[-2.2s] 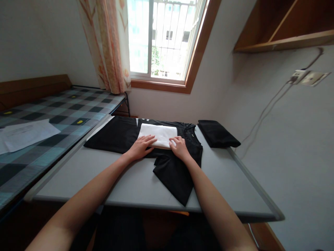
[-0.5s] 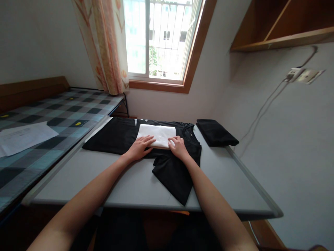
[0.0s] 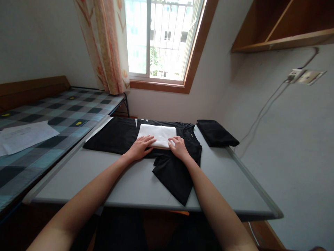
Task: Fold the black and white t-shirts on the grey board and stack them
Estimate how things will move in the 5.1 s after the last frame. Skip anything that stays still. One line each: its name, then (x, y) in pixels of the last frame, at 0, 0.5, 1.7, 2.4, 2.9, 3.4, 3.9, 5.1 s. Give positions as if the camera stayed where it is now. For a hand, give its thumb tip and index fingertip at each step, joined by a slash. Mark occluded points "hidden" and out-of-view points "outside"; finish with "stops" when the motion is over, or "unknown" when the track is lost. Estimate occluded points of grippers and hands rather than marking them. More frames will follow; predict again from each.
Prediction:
folded white t-shirt: (157, 135) (158, 136) (147, 134) (146, 134) (152, 134) (152, 134) (154, 134) (156, 138)
left hand: (153, 148)/(157, 141) (147, 147)/(155, 142) (157, 149)/(153, 143) (154, 152)/(153, 142) (149, 150)/(152, 142) (149, 151)/(151, 141) (142, 141)/(144, 137) (153, 148)/(163, 145)
right hand: (169, 143)/(168, 140) (175, 140)/(174, 138) (170, 140)/(169, 132) (165, 141)/(166, 135) (170, 137)/(169, 140) (167, 143)/(165, 138) (162, 147)/(161, 144) (172, 136)/(172, 131)

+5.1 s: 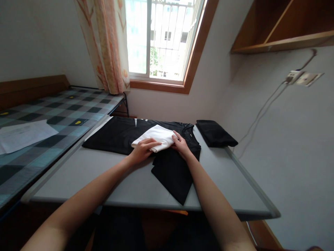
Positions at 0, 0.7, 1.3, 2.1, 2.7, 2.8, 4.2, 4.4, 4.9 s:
folded white t-shirt: (156, 138) (163, 140) (163, 142) stops
left hand: (152, 147)/(162, 144) (154, 152)/(163, 151) (162, 159)/(161, 157) (160, 158)/(161, 143) (160, 157)/(161, 143) unknown

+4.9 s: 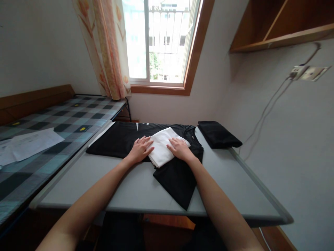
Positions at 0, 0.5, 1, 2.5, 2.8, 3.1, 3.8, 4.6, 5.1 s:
left hand: (154, 148)/(154, 142) (153, 147)/(154, 141) (153, 146)/(154, 142) (152, 147)/(154, 142) (152, 148)/(154, 143) (152, 148)/(154, 143) (152, 148)/(153, 143) (152, 148)/(153, 143) (144, 144)/(148, 140)
right hand: (167, 145)/(168, 140) (167, 145)/(168, 140) (168, 145)/(168, 140) (168, 146)/(169, 140) (168, 146)/(168, 141) (168, 146)/(168, 142) (168, 145)/(168, 140) (168, 145)/(168, 141) (182, 141)/(184, 138)

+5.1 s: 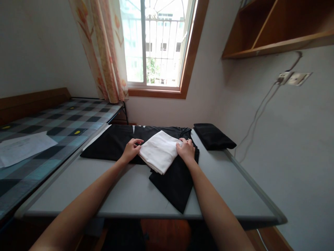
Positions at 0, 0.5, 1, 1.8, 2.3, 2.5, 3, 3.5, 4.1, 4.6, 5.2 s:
folded white t-shirt: (160, 151) (160, 152) (161, 153) (161, 153) (161, 153) (161, 153) (161, 154) (161, 154) (161, 153) (165, 146) (167, 146)
left hand: (140, 147)/(144, 143) (147, 152)/(146, 147) (152, 154)/(155, 147) (152, 156)/(155, 148) unknown
right hand: (178, 143)/(180, 140) (174, 142)/(177, 137) (164, 145)/(166, 137) unknown

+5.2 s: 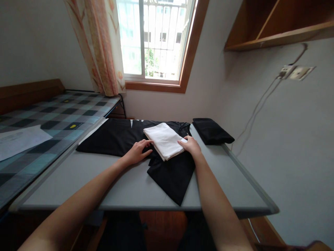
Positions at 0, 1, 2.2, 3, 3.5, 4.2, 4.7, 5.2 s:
folded white t-shirt: (165, 140) (165, 139) (165, 140) (165, 138) (179, 131) (204, 104) (213, 126) (214, 127)
right hand: (179, 142)/(183, 139) (163, 143)/(163, 136) (181, 140)/(181, 140) (171, 148)/(181, 137) (191, 134)/(195, 122) (217, 98)/(220, 87) (215, 134)/(221, 129) (220, 135)/(229, 129)

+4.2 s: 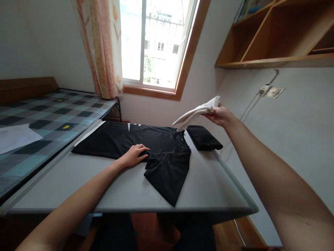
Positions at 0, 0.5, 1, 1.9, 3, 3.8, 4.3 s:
folded white t-shirt: (197, 114) (205, 134) stops
right hand: (208, 109)/(211, 100) (206, 140)/(211, 136) (210, 141)/(218, 137) (168, 149)/(169, 144) (171, 151)/(168, 147) (179, 146)/(177, 144) (177, 148)/(175, 147)

